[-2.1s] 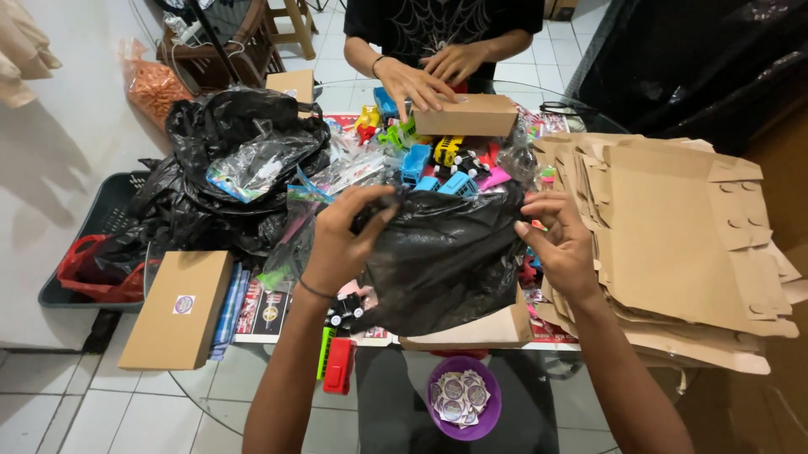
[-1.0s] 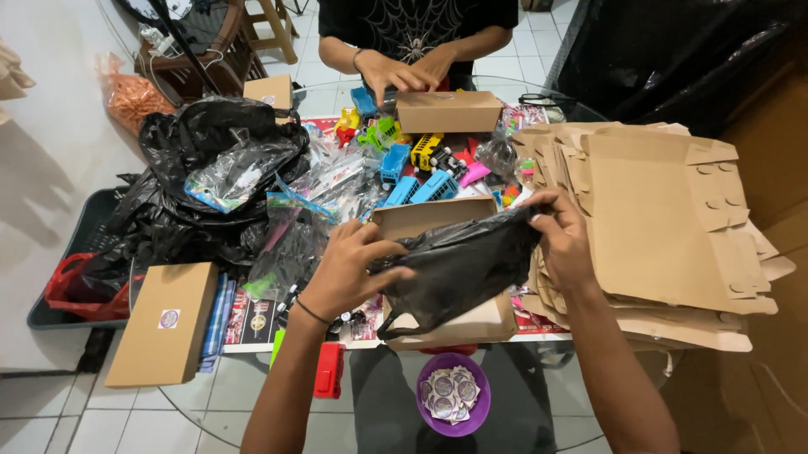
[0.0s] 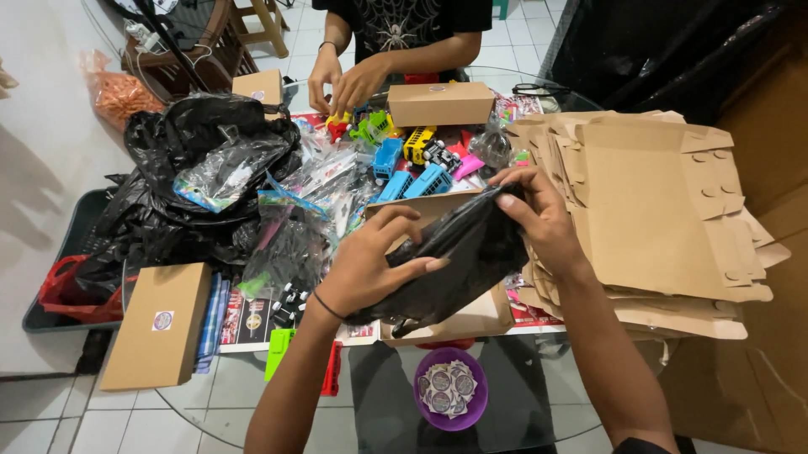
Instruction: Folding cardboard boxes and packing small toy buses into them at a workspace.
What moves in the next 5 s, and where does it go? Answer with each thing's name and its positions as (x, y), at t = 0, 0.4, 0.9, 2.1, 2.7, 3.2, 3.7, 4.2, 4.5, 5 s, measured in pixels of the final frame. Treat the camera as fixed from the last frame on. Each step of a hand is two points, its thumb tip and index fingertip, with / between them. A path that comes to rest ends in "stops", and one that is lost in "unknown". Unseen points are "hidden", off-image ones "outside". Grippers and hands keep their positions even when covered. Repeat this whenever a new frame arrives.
small black plastic bag: (452, 262) (451, 261) (434, 272) (401, 256) (431, 264) (410, 249) (460, 273) (466, 274) (462, 269) (456, 270)
left hand: (437, 264)/(416, 243) (414, 256)/(404, 255) (420, 246)/(399, 224) (364, 208)/(366, 207) (450, 227)/(453, 196) (388, 199)/(382, 190) (397, 248)/(409, 214) (387, 265)/(378, 254) (392, 260)/(389, 249) (388, 256)/(371, 251)
right hand: (502, 199)/(505, 184) (501, 191)/(504, 189) (469, 189)/(463, 176) (465, 220)/(464, 209) (471, 212)/(455, 214) (475, 254)/(474, 214) (518, 206)/(505, 212) (531, 219)/(522, 203) (514, 245)/(513, 217) (536, 219)/(520, 210)

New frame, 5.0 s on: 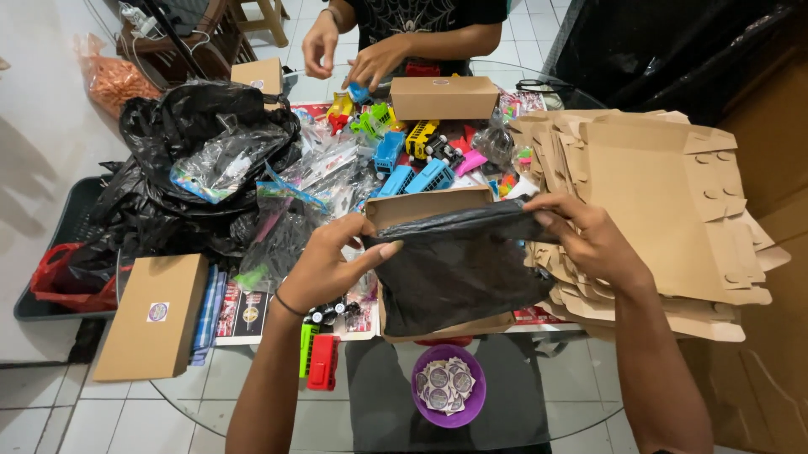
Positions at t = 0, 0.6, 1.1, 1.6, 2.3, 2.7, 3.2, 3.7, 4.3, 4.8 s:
small black plastic bag: (460, 267) (454, 269) (450, 261) (444, 271) (438, 267) (441, 255) (446, 248) (439, 252) (434, 254) (434, 245)
black toy bus chassis with white wheels: (333, 313) (333, 313) (333, 313) (333, 313) (333, 313) (333, 313) (333, 313) (333, 313) (341, 299) (347, 289)
left hand: (391, 251)/(373, 246) (380, 226)/(365, 239) (377, 227)/(362, 240) (388, 229)/(381, 235) (380, 222)/(369, 219) (399, 269)/(371, 226) (393, 301)/(392, 286) (341, 291)/(335, 280) (346, 315)/(347, 303) (350, 287)/(343, 279)
right hand: (542, 217)/(525, 208) (552, 201)/(545, 203) (549, 212)/(546, 216) (485, 242)/(481, 213) (500, 213)/(504, 225) (498, 193)/(507, 203) (492, 182)/(506, 184) (497, 177)/(508, 168) (485, 200)/(486, 187) (440, 250)/(433, 237)

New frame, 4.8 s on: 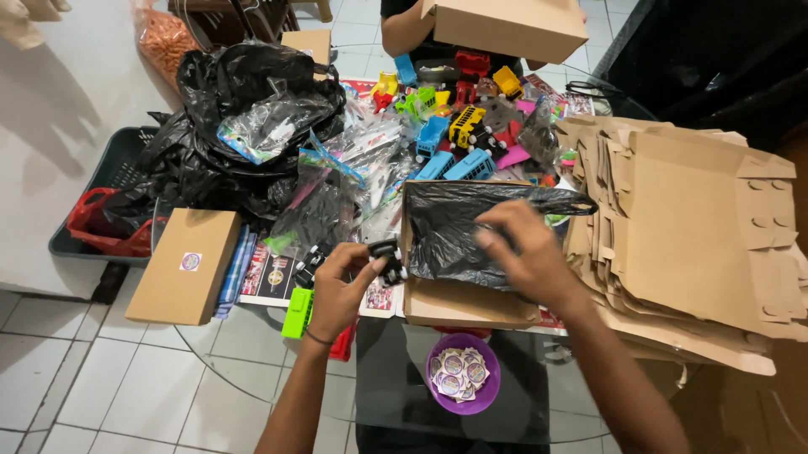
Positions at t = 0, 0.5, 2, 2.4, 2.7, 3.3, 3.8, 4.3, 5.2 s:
black toy bus chassis with white wheels: (386, 261) (432, 280) (475, 287) (477, 292) (481, 295) (495, 308) (483, 296) (478, 291) (478, 288)
left hand: (384, 262)/(378, 253) (388, 296)/(385, 270) (478, 327)/(462, 247) (479, 334)/(468, 250) (481, 336)/(471, 256) (488, 347)/(493, 273) (483, 338)/(479, 260) (478, 330)/(470, 255) (478, 328)/(471, 251)
right hand: (481, 237)/(475, 223) (449, 299)/(438, 279) (499, 313)/(491, 298) (494, 318)/(489, 308) (504, 317)/(491, 303) (516, 279)/(519, 314) (503, 301)/(489, 286) (489, 319)/(482, 294) (525, 290)/(503, 318)

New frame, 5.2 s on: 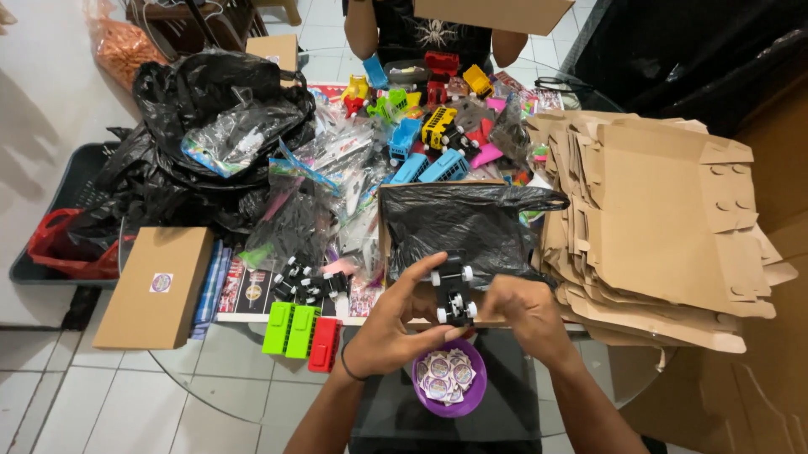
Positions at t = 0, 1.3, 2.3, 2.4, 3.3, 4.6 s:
black toy bus chassis with white wheels: (453, 294) (452, 286) (479, 271) (470, 273) (482, 267) (486, 262)
red toy bus body: (323, 344) (323, 344) hidden hidden hidden (437, 293)
left hand: (458, 332)/(447, 255) (457, 322)/(443, 247) (395, 302)/(382, 263) (366, 296)/(355, 269) (333, 345)/(342, 317) (434, 284)/(441, 240)
right hand: (502, 291)/(484, 320) (475, 296)/(474, 312) (495, 271)/(487, 274) (484, 272)/(477, 278) (496, 267)/(491, 273) (508, 268)/(495, 264)

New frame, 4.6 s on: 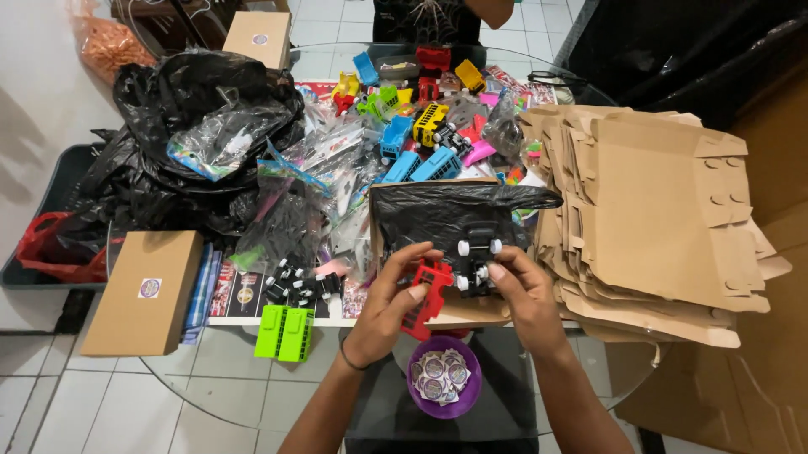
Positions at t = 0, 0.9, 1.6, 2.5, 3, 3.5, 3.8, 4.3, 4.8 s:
black toy bus chassis with white wheels: (477, 262) (474, 277) (471, 274) (472, 282) (455, 258) (456, 252) (458, 252) (449, 256) (458, 262)
red toy bus body: (427, 298) (450, 289) (451, 293) (440, 291) (430, 279) stops
left hand: (424, 287)/(430, 242) (484, 319)/(451, 226) (484, 315)/(444, 231) (485, 337)/(450, 225) (487, 308)/(419, 217) (477, 296)/(432, 211) (481, 294)/(435, 212) (478, 300)/(414, 220) (486, 314)/(423, 217)
right hand: (499, 269)/(486, 264) (491, 269)/(473, 272) (489, 267)/(477, 270) (500, 277)/(483, 276) (500, 282)/(494, 253) (494, 292)/(485, 284) (489, 291)/(488, 281) (481, 293)/(485, 280) (505, 283)/(497, 266)

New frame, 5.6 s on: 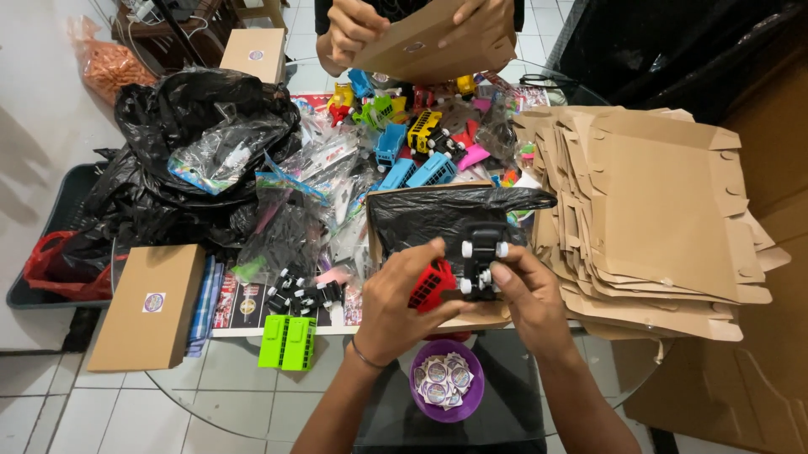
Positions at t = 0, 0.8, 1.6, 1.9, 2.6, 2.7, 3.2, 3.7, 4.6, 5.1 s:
black toy bus chassis with white wheels: (482, 264) (466, 282) (461, 271) (479, 260) (485, 246) (488, 255) (471, 266) (487, 257) (458, 270) (459, 283)
red toy bus body: (432, 285) (432, 301) (423, 294) (429, 292) (434, 281) (434, 278) (420, 267) (445, 272) (436, 286) (441, 286)
left hand: (469, 303)/(441, 240) (430, 259)/(443, 281) (455, 282)/(442, 284) (455, 276)/(449, 270) (437, 270)/(430, 233) (436, 268)/(422, 227) (414, 254)/(400, 237) (447, 316)/(468, 288) (435, 290)/(421, 248) (447, 304)/(433, 255)
right hand: (497, 269)/(484, 261) (481, 279)/(468, 283) (458, 306)/(469, 248) (470, 281)/(486, 244) (473, 270)/(485, 242) (468, 267)/(481, 249) (454, 277)/(464, 266) (467, 267)/(477, 255) (476, 282)/(456, 260) (471, 303)/(466, 270)

